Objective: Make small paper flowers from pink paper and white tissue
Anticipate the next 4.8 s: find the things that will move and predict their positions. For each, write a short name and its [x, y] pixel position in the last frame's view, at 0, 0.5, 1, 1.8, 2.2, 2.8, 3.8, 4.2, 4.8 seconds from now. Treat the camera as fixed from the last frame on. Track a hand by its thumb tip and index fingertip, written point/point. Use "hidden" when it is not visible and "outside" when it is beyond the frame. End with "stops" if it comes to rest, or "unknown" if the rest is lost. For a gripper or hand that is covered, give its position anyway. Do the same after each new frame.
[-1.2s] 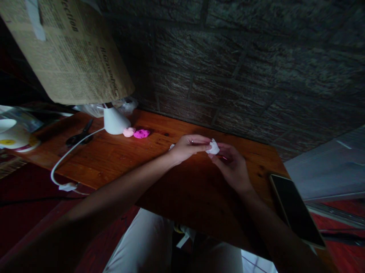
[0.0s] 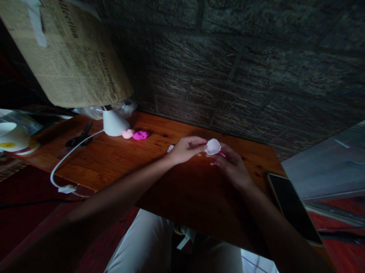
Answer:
white cup-shaped tissue flower: [213, 147] [205, 148] [203, 149] [210, 149] [204, 155] [208, 158] [205, 147] [210, 150] [206, 142]
left hand: [209, 149]/[208, 145] [205, 149]/[204, 149] [202, 148]/[203, 149] [205, 149]/[206, 146] [198, 144]/[198, 143] [187, 149]/[188, 141] [201, 156]/[203, 155] [206, 159]/[206, 157] [205, 149]/[207, 148]
right hand: [211, 155]/[211, 143] [208, 157]/[206, 145] [205, 159]/[204, 147] [212, 150]/[210, 147] [209, 156]/[206, 153] [218, 151]/[212, 153] [252, 137]/[248, 150] [241, 142]/[236, 148] [234, 147]/[230, 149]

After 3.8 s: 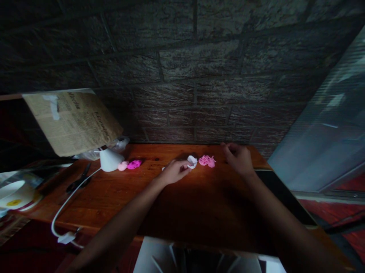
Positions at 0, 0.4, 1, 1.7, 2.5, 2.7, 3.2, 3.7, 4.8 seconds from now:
white cup-shaped tissue flower: [192, 162] [196, 163] [192, 157] [202, 149] [216, 151] [214, 153] [215, 154] [222, 157] [220, 164]
left hand: [190, 170]/[192, 169] [195, 172]/[195, 170] [192, 164]/[195, 162] [199, 155]/[201, 155] [214, 171]/[202, 145] [211, 167]/[202, 146] [207, 167]/[205, 151] [206, 167]/[205, 152] [204, 166]/[204, 152]
right hand: [221, 144]/[224, 155] [218, 150]/[217, 156] [216, 155]/[214, 158] [221, 145]/[218, 149] [219, 151]/[217, 151] [217, 153]/[216, 153] [219, 154]/[217, 154] [223, 156]/[222, 157] [221, 161]/[220, 163]

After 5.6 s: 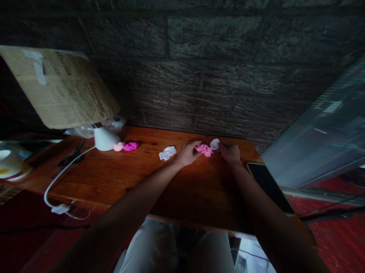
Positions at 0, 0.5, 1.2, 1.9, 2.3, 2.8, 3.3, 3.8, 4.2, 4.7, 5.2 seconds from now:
crumpled white tissue piece: [168, 153] [168, 153] [168, 153] [168, 153] [168, 153] [170, 151] [173, 150] [173, 150] [178, 150] [184, 155] [183, 154]
left hand: [200, 153]/[203, 142] [201, 153]/[204, 146] [201, 153]/[204, 146] [201, 153]/[203, 146] [201, 154]/[203, 145] [189, 147]/[187, 139] [180, 155]/[179, 146] [178, 154]/[176, 144] [184, 156]/[182, 149] [188, 152]/[187, 154] [187, 152]/[185, 154]
right hand: [220, 144]/[217, 144] [216, 143]/[213, 143] [214, 143]/[212, 143] [213, 142]/[210, 143] [212, 141]/[211, 143] [221, 137]/[218, 142] [230, 178]/[235, 164] [272, 193]/[283, 175] [189, 154]/[192, 144] [189, 152]/[189, 155] [190, 152]/[187, 153]

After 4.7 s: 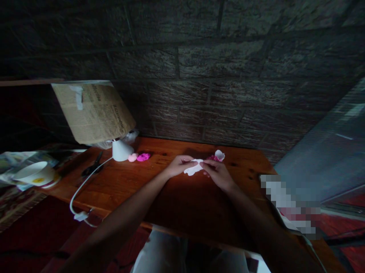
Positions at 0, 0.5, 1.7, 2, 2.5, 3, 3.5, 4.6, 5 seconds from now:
crumpled white tissue piece: [194, 167] [193, 166] [188, 162] [189, 161] [187, 162] [190, 166] [193, 165] stops
left hand: [199, 164]/[198, 165] [198, 164]/[195, 165] [193, 164]/[193, 155] [192, 164]/[193, 153] [192, 160]/[193, 157] [200, 174]/[201, 165] [199, 168]/[199, 164] [196, 166]/[196, 167] [198, 170]/[198, 168]
right hand: [199, 164]/[199, 166] [200, 164]/[198, 165] [197, 166]/[196, 164] [198, 169]/[196, 164] [195, 170]/[194, 170] [196, 167]/[193, 169] stops

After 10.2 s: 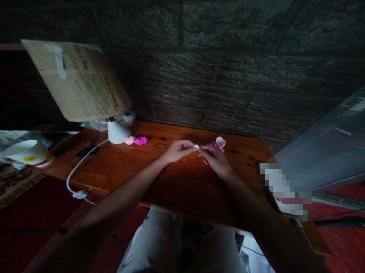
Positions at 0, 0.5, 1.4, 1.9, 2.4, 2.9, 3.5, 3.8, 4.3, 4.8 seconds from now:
left hand: [198, 150]/[197, 150] [199, 154]/[197, 154] [200, 159]/[199, 157] [200, 163]/[199, 160] [199, 158]/[197, 156] [199, 155]/[196, 154] [199, 155]/[198, 153] [199, 154]/[197, 153] [201, 152]/[198, 152] [201, 155]/[199, 154]
right hand: [198, 149]/[196, 151] [197, 149]/[196, 150] [199, 148]/[198, 152] [197, 153]/[196, 149] [197, 152]/[196, 149] [197, 152]/[195, 149] [197, 152]/[204, 152] [197, 152]/[200, 147] [196, 153]/[197, 160] [196, 155]/[196, 161]

